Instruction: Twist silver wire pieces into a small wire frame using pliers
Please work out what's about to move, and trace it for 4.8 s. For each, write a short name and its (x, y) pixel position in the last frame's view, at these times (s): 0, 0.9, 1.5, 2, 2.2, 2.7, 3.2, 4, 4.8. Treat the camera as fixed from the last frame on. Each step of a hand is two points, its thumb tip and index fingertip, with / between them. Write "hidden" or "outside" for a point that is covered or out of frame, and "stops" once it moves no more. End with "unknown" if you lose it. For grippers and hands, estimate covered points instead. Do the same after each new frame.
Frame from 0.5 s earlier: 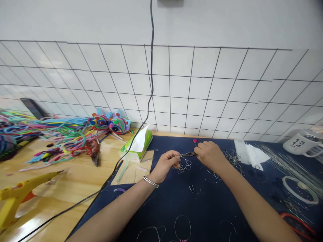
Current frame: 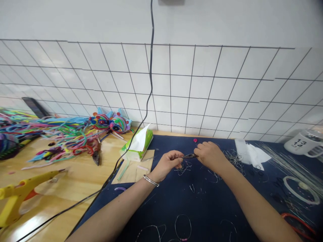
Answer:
left hand: (182, 159)/(183, 157) (183, 163)/(184, 164) (181, 161)/(182, 164) (181, 159)/(180, 161) (179, 156)/(180, 159) (177, 153)/(178, 157) (178, 154)/(179, 156) stops
right hand: (198, 153)/(200, 155) (198, 157)/(199, 157) (198, 155)/(199, 157) (195, 157)/(198, 155) (194, 156)/(197, 153) (194, 152)/(197, 152) (195, 152)/(196, 154) (190, 155)/(196, 155) (191, 154)/(195, 156)

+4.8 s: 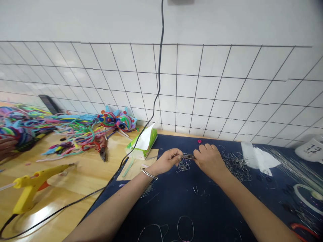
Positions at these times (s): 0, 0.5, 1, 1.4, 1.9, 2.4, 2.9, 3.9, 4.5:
small silver wire frame: (184, 164) (183, 164) (183, 163) (181, 164) (180, 169) (180, 170) (181, 170) (186, 168) (186, 168)
left hand: (181, 157)/(182, 159) (181, 156)/(182, 158) (180, 155)/(181, 157) (180, 157)/(181, 159) (180, 161)/(182, 164) (181, 162)/(182, 166) (182, 163)/(183, 166) (185, 161)/(185, 164) (184, 161)/(185, 164)
right hand: (196, 155)/(200, 157) (194, 157)/(200, 159) (198, 154)/(201, 156) (199, 153)/(200, 157) (200, 156)/(200, 161) (200, 157)/(201, 162) stops

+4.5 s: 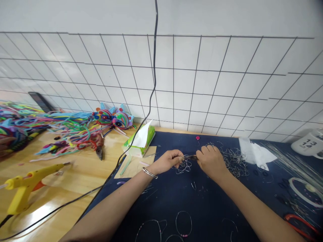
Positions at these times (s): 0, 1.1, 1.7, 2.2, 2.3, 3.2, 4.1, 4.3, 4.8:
small metal pliers: (193, 157) (193, 157) (192, 159) (193, 158) (195, 156) (204, 191) (194, 170) (198, 182) (195, 182)
right hand: (200, 155)/(202, 158) (199, 157)/(202, 158) (199, 158)/(201, 159) (198, 158)/(201, 158) (199, 157)/(204, 157) (205, 195)/(215, 195) (200, 169)/(202, 167) (198, 187)/(211, 194) (194, 185)/(208, 198)

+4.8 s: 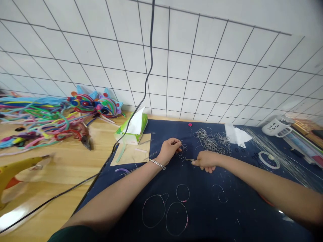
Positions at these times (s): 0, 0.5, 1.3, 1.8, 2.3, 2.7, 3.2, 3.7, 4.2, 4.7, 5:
small metal pliers: (192, 160) (191, 160) (195, 140) (189, 140) (188, 140) (186, 138) (185, 138) (183, 139) (185, 140) stops
small silver wire frame: (182, 150) (182, 150) (182, 144) (180, 143) (180, 142) (179, 142) (178, 143) (178, 143) (179, 143) (182, 143) (182, 144)
short bent silver wire piece: (184, 160) (184, 160) (190, 136) (184, 135) (184, 134) (181, 133) (178, 134) (176, 134) hidden hidden hidden
left hand: (181, 143)/(181, 144) (181, 143)/(181, 144) (180, 138)/(180, 139) (179, 137)/(178, 137) (178, 136)/(178, 135) (175, 136)/(176, 135) (173, 136)/(174, 135) (175, 137)/(175, 138) (176, 137)/(175, 138) (179, 138)/(179, 139) (180, 139)/(180, 139)
right hand: (192, 162)/(203, 171) (191, 162)/(203, 170) (196, 142)/(202, 145) (192, 143)/(198, 145) (191, 141)/(196, 143) (188, 139)/(194, 141) (187, 140)/(193, 141) (186, 141)/(192, 142) (189, 143)/(194, 144) stops

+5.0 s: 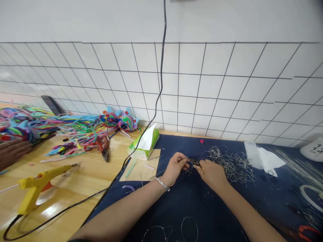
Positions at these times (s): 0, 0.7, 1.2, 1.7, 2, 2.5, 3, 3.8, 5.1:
right hand: (197, 166)/(203, 168) (197, 166)/(203, 169) (198, 167)/(204, 169) (202, 164)/(208, 165) (201, 165)/(207, 164) (201, 165)/(206, 165) stops

